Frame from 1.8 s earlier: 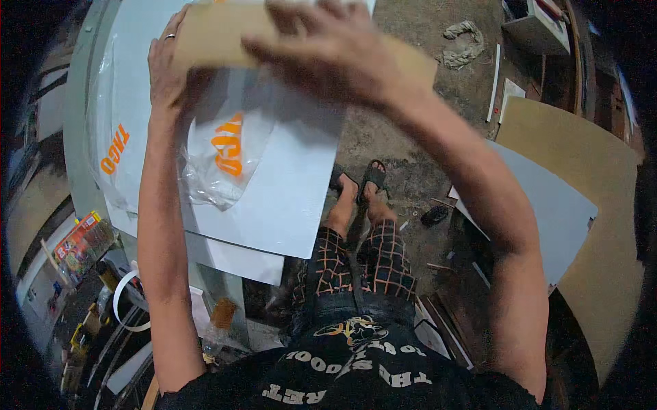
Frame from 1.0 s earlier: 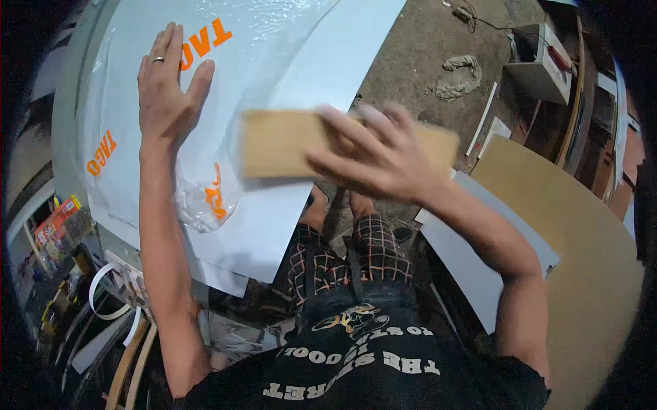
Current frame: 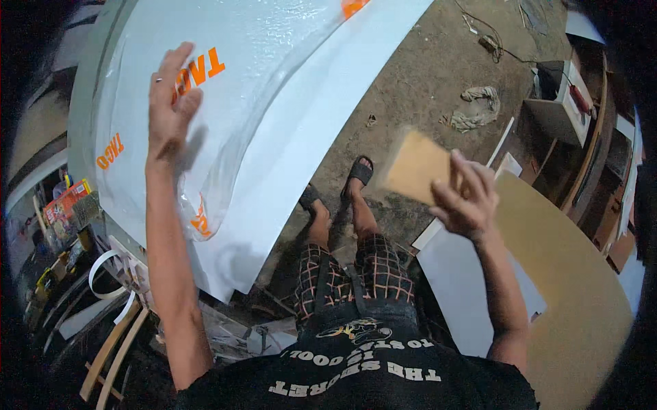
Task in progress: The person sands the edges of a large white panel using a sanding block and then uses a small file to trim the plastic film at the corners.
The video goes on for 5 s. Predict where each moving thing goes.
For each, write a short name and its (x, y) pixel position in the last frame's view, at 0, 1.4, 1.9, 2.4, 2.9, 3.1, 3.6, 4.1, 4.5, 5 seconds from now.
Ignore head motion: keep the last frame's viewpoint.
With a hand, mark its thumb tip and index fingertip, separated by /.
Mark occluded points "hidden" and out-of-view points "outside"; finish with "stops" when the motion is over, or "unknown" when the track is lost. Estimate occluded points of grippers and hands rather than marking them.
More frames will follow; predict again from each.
wooden sanding block: (436, 176) (340, 4) outside (274, 158) (289, 192) (371, 107) (315, 247) (286, 326) (363, 290) (375, 270)
left hand: (205, 87)/(189, 47) (203, 59)/(179, 35) (195, 61)/(175, 36) (198, 66)/(177, 38) (185, 57)/(181, 32) (168, 52)/(176, 18) (157, 37)/(193, 32) (200, 29)/(201, 10) (283, 252)/(289, 221) (351, 160)/(357, 109)
right hand: (429, 205)/(431, 184) (317, 14)/outside outside (255, 189)/(230, 177) (265, 222)/(244, 210) (373, 129)/(355, 104) (321, 254)/(304, 244) (280, 347)/(262, 345) (351, 301)/(348, 288) (368, 278)/(373, 264)

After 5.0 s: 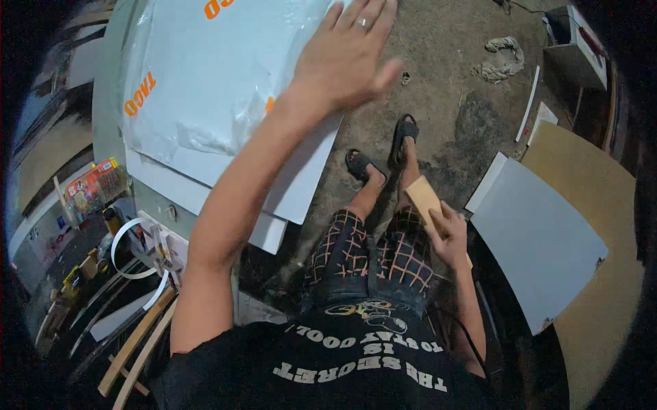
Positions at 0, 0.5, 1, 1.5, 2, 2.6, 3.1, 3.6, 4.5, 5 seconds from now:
wooden sanding block: (435, 217) (459, 226) (484, 177) (525, 26) outside hidden hidden hidden outside outside
left hand: (396, 55)/(389, 3) (337, 207)/(325, 166) unknown
right hand: (428, 228)/(433, 211) (455, 230)/(463, 220) (483, 172)/(487, 165) (524, 28)/(518, 17) outside unknown

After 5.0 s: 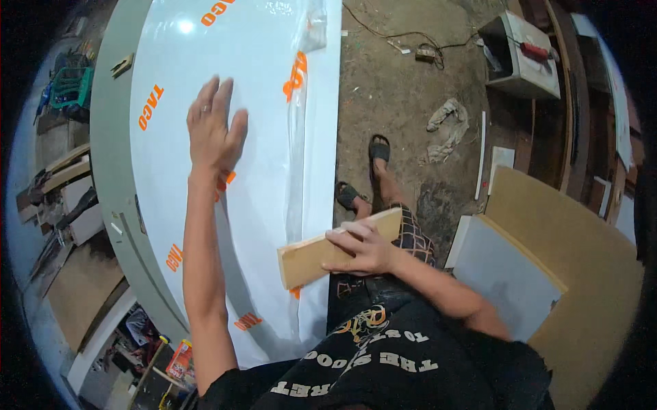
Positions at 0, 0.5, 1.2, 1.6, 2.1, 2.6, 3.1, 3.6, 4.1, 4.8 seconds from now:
wooden sanding block: (341, 247) (328, 166) outside (328, 30) (355, 21) (364, 12) (369, 2) outside outside outside
left hand: (243, 111)/(230, 82) (224, 59)/(219, 32) (251, 25)/(244, 2) (248, 37)/(238, 11) outside outside outside outside stops
right hand: (337, 249)/(321, 255) (321, 180)/(306, 151) (303, 7)/outside (325, 45)/(299, 36) (346, 35)/(330, 17) (356, 26)/(338, 12) (360, 18)/outside (380, 1)/outside outside outside

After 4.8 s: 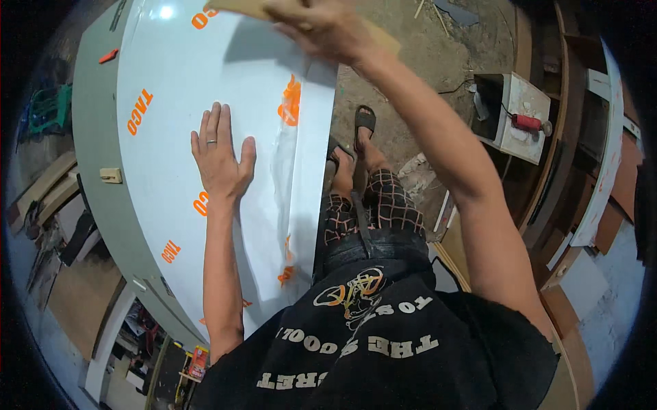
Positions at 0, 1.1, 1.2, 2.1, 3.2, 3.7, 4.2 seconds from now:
wooden sanding block: (306, 17) (354, 16) (376, 54) outside (456, 60) (325, 48) (307, 36)
left hand: (247, 139)/(225, 107) (241, 46)/(222, 19) unknown
right hand: (275, 29)/(263, 9) (339, 36)/(322, 20) (366, 67)/(350, 57) outside (453, 71)/(454, 57) (302, 59)/(281, 43) (286, 47)/(263, 35)

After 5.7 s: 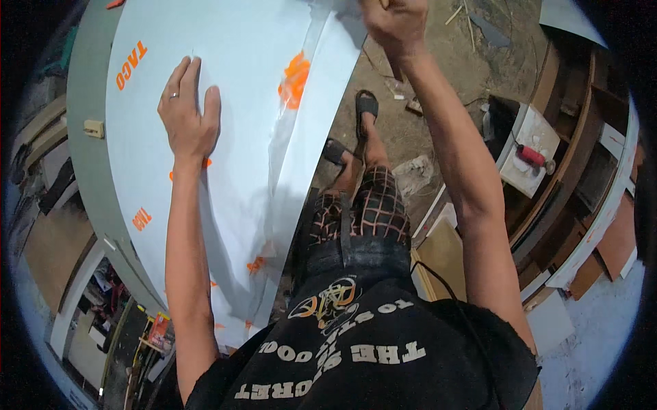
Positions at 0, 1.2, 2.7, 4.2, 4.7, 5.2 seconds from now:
wooden sanding block: (390, 26) (306, 176) (424, 157) (385, 63) outside outside
left hand: (214, 91)/(197, 60) (203, 89)/(189, 65) (315, 119)/(303, 80) (244, 68)/(238, 29) outside outside
right hand: (340, 11)/outside (289, 185)/(277, 170) (434, 138)/(432, 122) (354, 82)/(351, 55) outside outside

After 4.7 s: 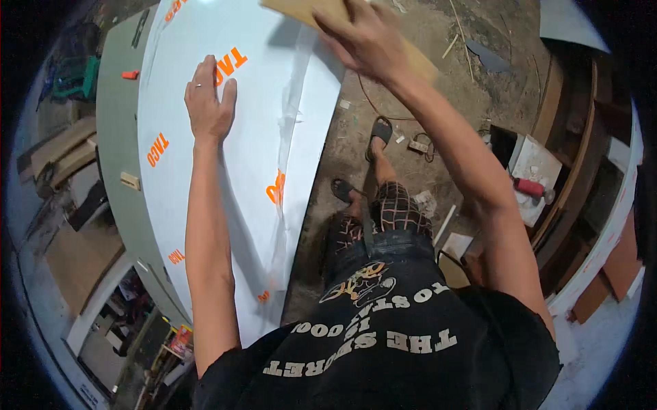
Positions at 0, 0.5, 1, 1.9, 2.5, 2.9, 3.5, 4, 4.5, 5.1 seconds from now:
wooden sanding block: (354, 31) (359, 34) (372, 30) (348, 29) (447, 101) (402, 72) (394, 56) (391, 19) (375, 2) outside
left hand: (234, 78)/(213, 55) (225, 81)/(209, 60) (226, 79)/(212, 59) outside outside (296, 13)/(292, 8) (292, 10)/outside (295, 11)/outside (293, 10)/outside (292, 17)/outside
right hand: (328, 54)/(311, 36) (341, 57)/(321, 36) (352, 46)/(334, 27) (331, 56)/(311, 34) (441, 126)/(441, 97) (397, 93)/(395, 62) (381, 68)/(367, 48) (377, 38)/(361, 14) (369, 19)/outside outside

